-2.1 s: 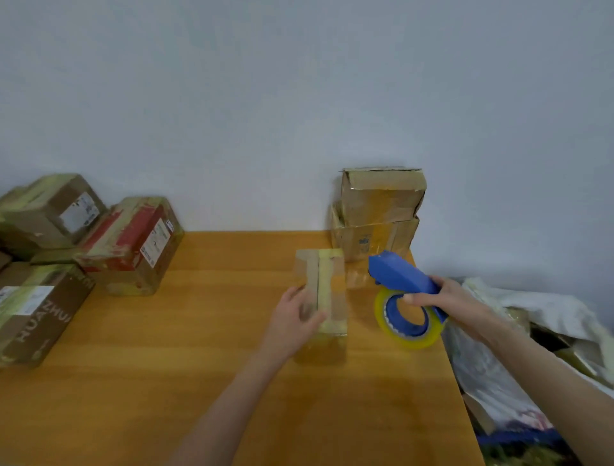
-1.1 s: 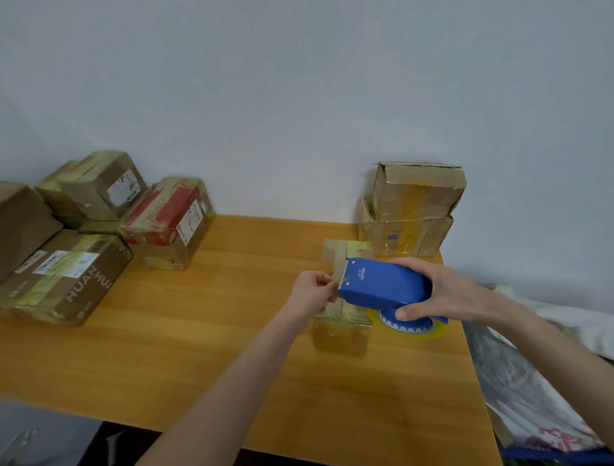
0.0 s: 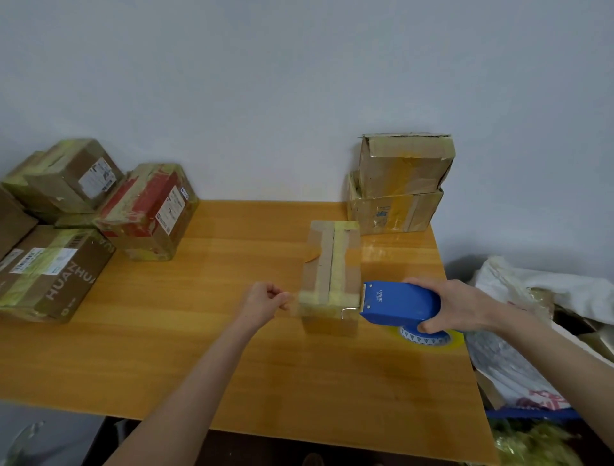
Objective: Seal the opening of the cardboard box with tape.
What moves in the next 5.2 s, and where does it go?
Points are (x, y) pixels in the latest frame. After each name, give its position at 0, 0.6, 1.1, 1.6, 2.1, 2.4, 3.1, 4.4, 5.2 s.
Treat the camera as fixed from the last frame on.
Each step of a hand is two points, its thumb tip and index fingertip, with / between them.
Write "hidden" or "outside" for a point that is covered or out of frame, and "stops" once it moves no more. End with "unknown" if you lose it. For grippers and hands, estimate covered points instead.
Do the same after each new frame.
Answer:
blue tape dispenser with yellow tape roll: (409, 310) (400, 316) (430, 321) (404, 319) (409, 309) (398, 318) (406, 316) stops
left hand: (287, 291)/(285, 299) (346, 311)/(349, 277) (342, 328)/(351, 289) (344, 329)/(353, 290) (345, 328)/(353, 290) (347, 324)/(349, 286) (304, 291)/(295, 274) (311, 311)/(301, 267) (295, 270)/(294, 263)
right hand: (416, 329)/(398, 289) (399, 335)/(388, 288) (439, 339)/(420, 292) (409, 334)/(389, 295) (398, 300)/(403, 291) (407, 297)/(403, 310) (352, 286)/(365, 271) (344, 314)/(348, 289) (345, 282)/(375, 278)

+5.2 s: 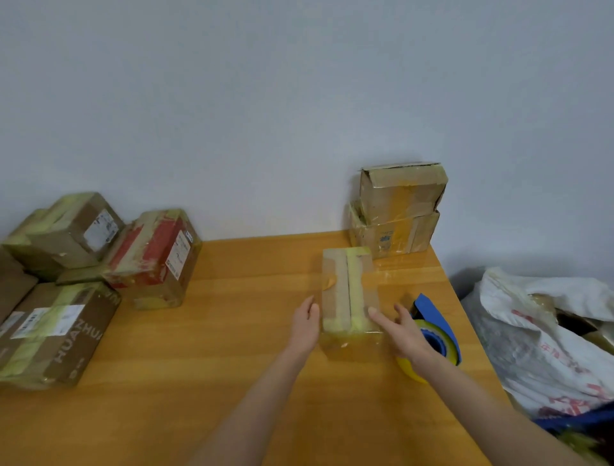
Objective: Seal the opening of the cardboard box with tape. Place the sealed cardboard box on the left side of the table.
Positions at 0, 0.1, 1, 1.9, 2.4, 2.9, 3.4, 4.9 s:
small cardboard box with yellow and orange tape: (349, 296) (352, 294) (104, 194) (98, 219) stops
narrow worn cardboard box: (402, 192) (402, 192) (402, 192) (402, 192) (402, 192) (400, 191) (401, 171) (346, 334)
left hand: (316, 302)/(311, 296) (321, 303)/(304, 299) (49, 202)/(41, 194) (151, 211)/(153, 191) (299, 225)/(294, 208) (380, 197)/(353, 179) (385, 161)/(361, 159) (338, 352)/(317, 317)
right hand: (367, 309)/(393, 302) (351, 310)/(379, 299) (76, 208)/(108, 192) (175, 218)/(191, 195) (326, 222)/(334, 201) (416, 197)/(449, 185) (442, 161)/(443, 164) (426, 337)/(447, 329)

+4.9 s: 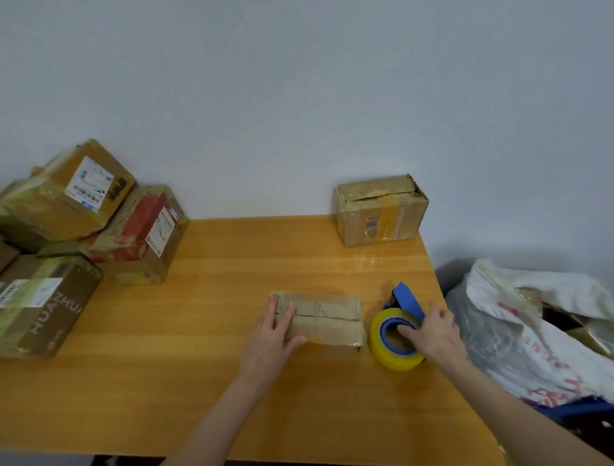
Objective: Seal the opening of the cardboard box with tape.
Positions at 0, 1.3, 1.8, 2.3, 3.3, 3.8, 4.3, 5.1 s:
blue tape dispenser with yellow tape roll: (398, 330) (329, 294) (328, 299) (330, 300) (326, 303) (342, 307) (340, 305) (356, 313)
narrow worn cardboard box: (317, 320) (313, 330) (313, 330) (313, 330) (313, 330) (313, 330) (313, 330) (303, 321)
left hand: (306, 337)/(291, 301) (273, 276)/(286, 288) (270, 280)/(282, 295) (249, 293)/(251, 300) (297, 329)/(290, 298) (297, 333)/(287, 301) (305, 326)/(298, 295) (311, 324)/(300, 292)
right hand: (400, 326)/(423, 319) (335, 316)/(329, 278) (335, 320)/(328, 279) (334, 316)/(324, 273) (323, 320)/(320, 278) (343, 320)/(333, 276) (335, 317)/(328, 273) (352, 324)/(347, 284)

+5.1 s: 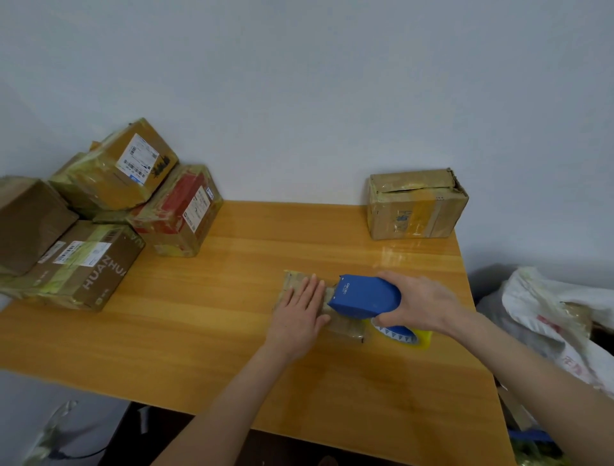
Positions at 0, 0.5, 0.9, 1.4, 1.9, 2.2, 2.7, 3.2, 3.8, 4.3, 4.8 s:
blue tape dispenser with yellow tape roll: (376, 306) (405, 311) (401, 317) (427, 331) (411, 332) (426, 335) (408, 331) (416, 330) (407, 333) (401, 327) (413, 325)
left hand: (329, 311)/(321, 279) (332, 314)/(327, 283) (358, 322)/(348, 287) (356, 324)/(347, 287) (366, 318)/(365, 285) (363, 319)/(363, 289) (362, 317)/(364, 286) (358, 317)/(355, 283) (357, 321)/(355, 285) (356, 323)/(356, 287) (346, 318)/(347, 284)
right hand: (370, 316)/(369, 276) (407, 324)/(396, 284) (404, 331)/(396, 286) (440, 350)/(424, 304) (420, 349)/(408, 307) (438, 355)/(420, 312) (412, 348)/(401, 311) (415, 335)/(408, 311) (409, 349)/(399, 317) (407, 341)/(395, 311) (403, 322)/(405, 307)

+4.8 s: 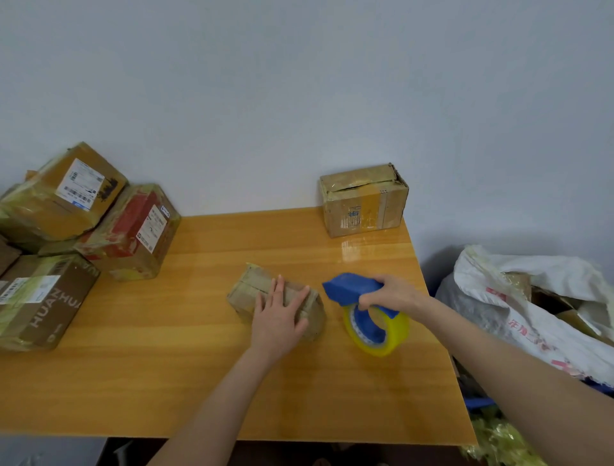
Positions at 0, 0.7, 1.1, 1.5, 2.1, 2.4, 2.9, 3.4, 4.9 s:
blue tape dispenser with yellow tape roll: (367, 311) (367, 278) (368, 282) (368, 272) (340, 271) (329, 280) (364, 294) (366, 301) (374, 309)
narrow worn cardboard box: (274, 301) (301, 280) (305, 277) (310, 281) (304, 284) (304, 284) (304, 284) (304, 284) (307, 279)
left hand: (307, 315)/(305, 282) (310, 312)/(309, 273) (321, 301)/(307, 265) (322, 313)/(312, 268) (301, 253)/(304, 264) (292, 269)/(294, 277) (261, 292)/(261, 303) (271, 300)/(270, 310) (312, 315)/(308, 285)
right hand: (357, 310)/(360, 295) (361, 279)/(375, 271) (364, 282)/(376, 273) (367, 276)/(376, 266) (357, 292)/(341, 257) (334, 299)/(326, 258) (373, 308)/(359, 271) (373, 317)/(361, 280) (379, 323)/(365, 286)

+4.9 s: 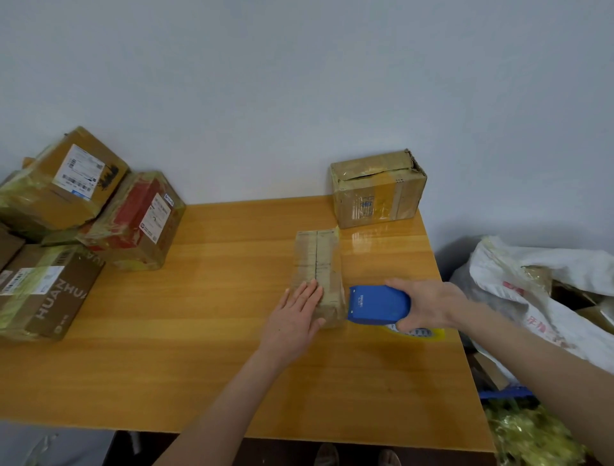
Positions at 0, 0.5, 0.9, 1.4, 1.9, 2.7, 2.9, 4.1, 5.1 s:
blue tape dispenser with yellow tape roll: (389, 309) (405, 315) (387, 292) (380, 306) (388, 299) stops
left hand: (322, 313)/(318, 281) (324, 314)/(318, 282) (326, 301)/(319, 270) (274, 292)/(280, 288) (303, 300)/(297, 282) (312, 307)/(292, 297) (316, 307)/(294, 295) (303, 296)/(291, 262) (327, 303)/(307, 264)
right hand: (394, 323)/(379, 283) (391, 319)/(395, 302) (380, 279)/(388, 278) (385, 284)/(399, 286) (322, 293)/(338, 265) (328, 302)/(336, 281) (326, 299)/(335, 281) (335, 291)/(327, 284) (333, 293)/(331, 287)

